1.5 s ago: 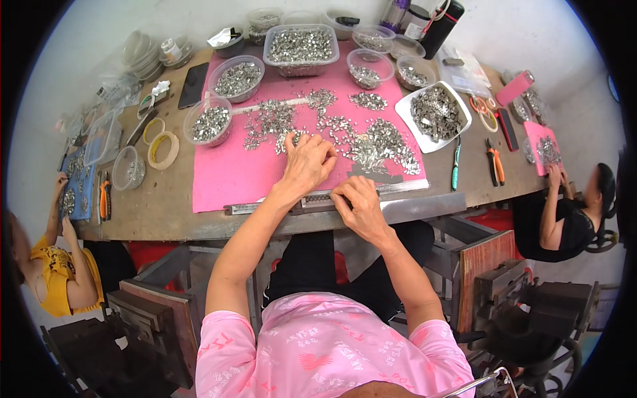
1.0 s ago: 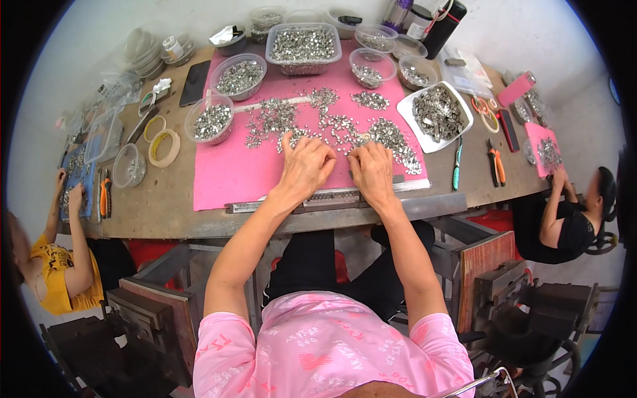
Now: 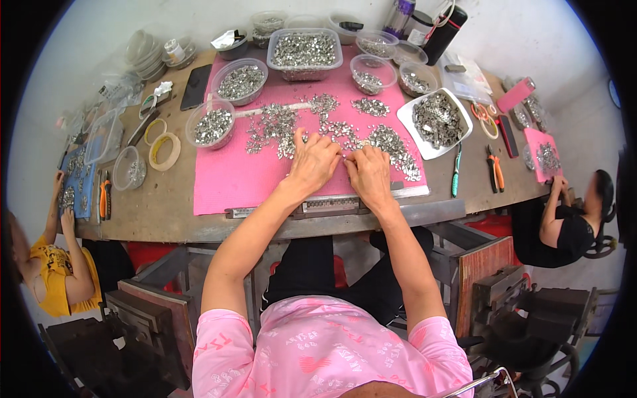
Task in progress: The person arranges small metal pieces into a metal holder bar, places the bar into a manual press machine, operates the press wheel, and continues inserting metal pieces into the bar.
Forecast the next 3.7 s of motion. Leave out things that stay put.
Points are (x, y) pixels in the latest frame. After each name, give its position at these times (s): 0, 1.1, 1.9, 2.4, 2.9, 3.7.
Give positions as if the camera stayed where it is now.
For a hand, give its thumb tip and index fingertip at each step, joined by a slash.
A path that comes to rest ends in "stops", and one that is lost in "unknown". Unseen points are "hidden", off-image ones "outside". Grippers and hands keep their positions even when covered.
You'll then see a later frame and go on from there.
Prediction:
left hand: (338, 154)/(338, 150) (322, 171)/(321, 166) (321, 157)/(320, 155) (307, 204)/(303, 200) (314, 201)/(308, 193) (262, 206)/(257, 199)
right hand: (348, 161)/(351, 158) (341, 172)/(345, 167) (319, 201)/(320, 200) (334, 192)/(332, 188) (341, 196)/(343, 189) (353, 198)/(358, 188)

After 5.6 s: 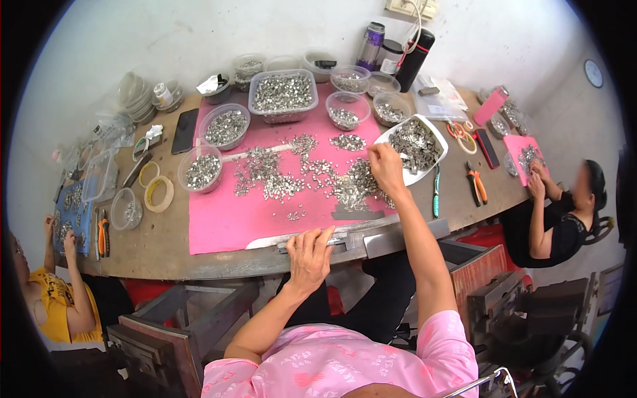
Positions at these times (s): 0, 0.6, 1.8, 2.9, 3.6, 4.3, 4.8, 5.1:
metal holder bar: (324, 244) (312, 244) (311, 241) (316, 240) (312, 243) stops
left hand: (329, 247)/(331, 227) (329, 248)/(327, 227) (282, 223)/(283, 220) (323, 237)/(323, 234) (288, 244)/(288, 241) (288, 225)/(285, 220) (284, 219)/(282, 217) (285, 222)/(283, 219)
right hand: (370, 153)/(370, 150) (354, 152)/(357, 152) (335, 221)/(336, 220) (349, 233)/(344, 230) (351, 232)/(347, 228) (304, 213)/(306, 208) (308, 218)/(311, 216) (312, 219)/(313, 216)

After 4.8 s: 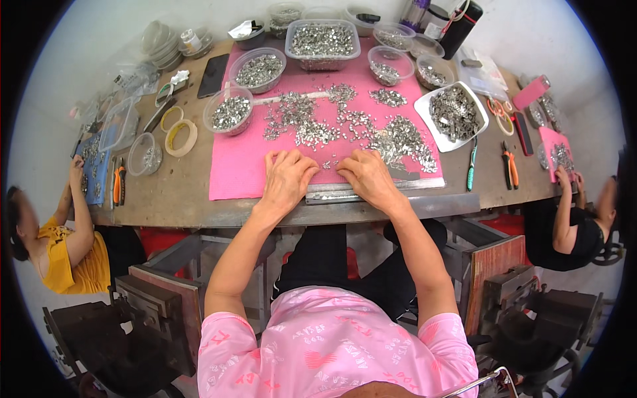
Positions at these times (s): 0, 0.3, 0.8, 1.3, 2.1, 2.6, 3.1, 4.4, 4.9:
left hand: (315, 169)/(313, 167) (316, 172)/(314, 169) (323, 196)/(321, 193) (325, 198)/(323, 195) (327, 164)/(325, 159) (312, 176)/(311, 174) (316, 185)/(315, 182) (321, 166)/(320, 160) (316, 177)/(317, 174)
right hand: (341, 171)/(344, 169) (345, 172)/(347, 169) (335, 196)/(337, 193) (337, 199)/(338, 194) (341, 163)/(345, 161) (343, 173)/(347, 169) (344, 197)/(346, 193) (334, 157)/(334, 156) (342, 159)/(343, 158)

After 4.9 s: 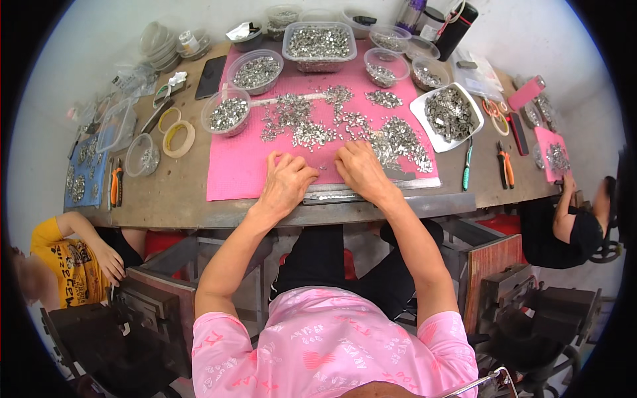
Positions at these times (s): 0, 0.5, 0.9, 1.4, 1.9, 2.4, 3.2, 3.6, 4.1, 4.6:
left hand: (312, 178)/(313, 175) (332, 195)/(332, 191) (334, 198)/(334, 192) (316, 176)/(316, 171) (321, 167)/(320, 163) (318, 178)/(320, 174) (341, 195)/(340, 190) (341, 195)/(341, 190) (342, 203)/(343, 197) (315, 113)/(316, 110)
right hand: (338, 160)/(340, 158) (348, 196)/(348, 191) (347, 198)/(348, 193) (327, 166)/(329, 162) (331, 168)/(332, 165) (341, 174)/(343, 172) (353, 195)/(356, 191) (359, 193)/(359, 187) (366, 172)/(366, 167) (338, 128)/(339, 128)

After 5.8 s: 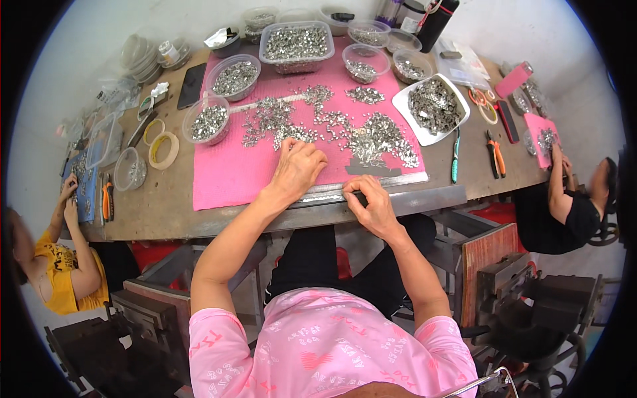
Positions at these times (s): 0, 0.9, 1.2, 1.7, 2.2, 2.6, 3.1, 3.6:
left hand: (324, 164)/(323, 161) (334, 194)/(334, 190) (336, 201)/(335, 195) (294, 126)/(293, 122) (306, 131)/(305, 129) (329, 174)/(327, 171) (332, 176)/(332, 172) (333, 180)/(333, 176)
right hand: (348, 194)/(350, 191) (353, 195)/(352, 189) (353, 195)/(353, 191) (353, 194)/(352, 192) (352, 195)/(352, 191) (378, 172)/(379, 169) (392, 170)/(393, 166) (391, 170)/(394, 166)

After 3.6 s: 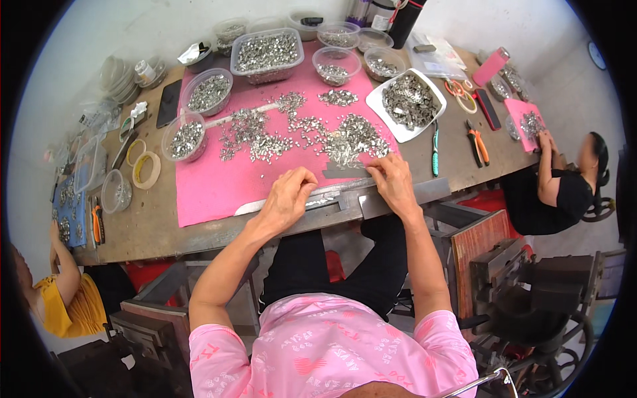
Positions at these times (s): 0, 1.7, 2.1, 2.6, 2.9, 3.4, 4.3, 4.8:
thin grey metal strip: hidden (343, 175) (343, 175) (343, 175) (343, 175) (343, 175) (333, 174) (327, 174)
left hand: (312, 185)/(312, 182) (317, 209)/(314, 189) (318, 210)/(317, 189) (324, 175)/(328, 165) (333, 160)/(332, 155) (322, 170)/(322, 166) (318, 172)/(318, 164) (316, 175)/(323, 169)
right hand: (371, 169)/(373, 166) (333, 196)/(334, 193) (332, 197)/(333, 194) (334, 203)/(332, 197) (360, 182)/(359, 176) (348, 185)/(343, 173) (351, 176)/(344, 172) (338, 177)/(343, 172)

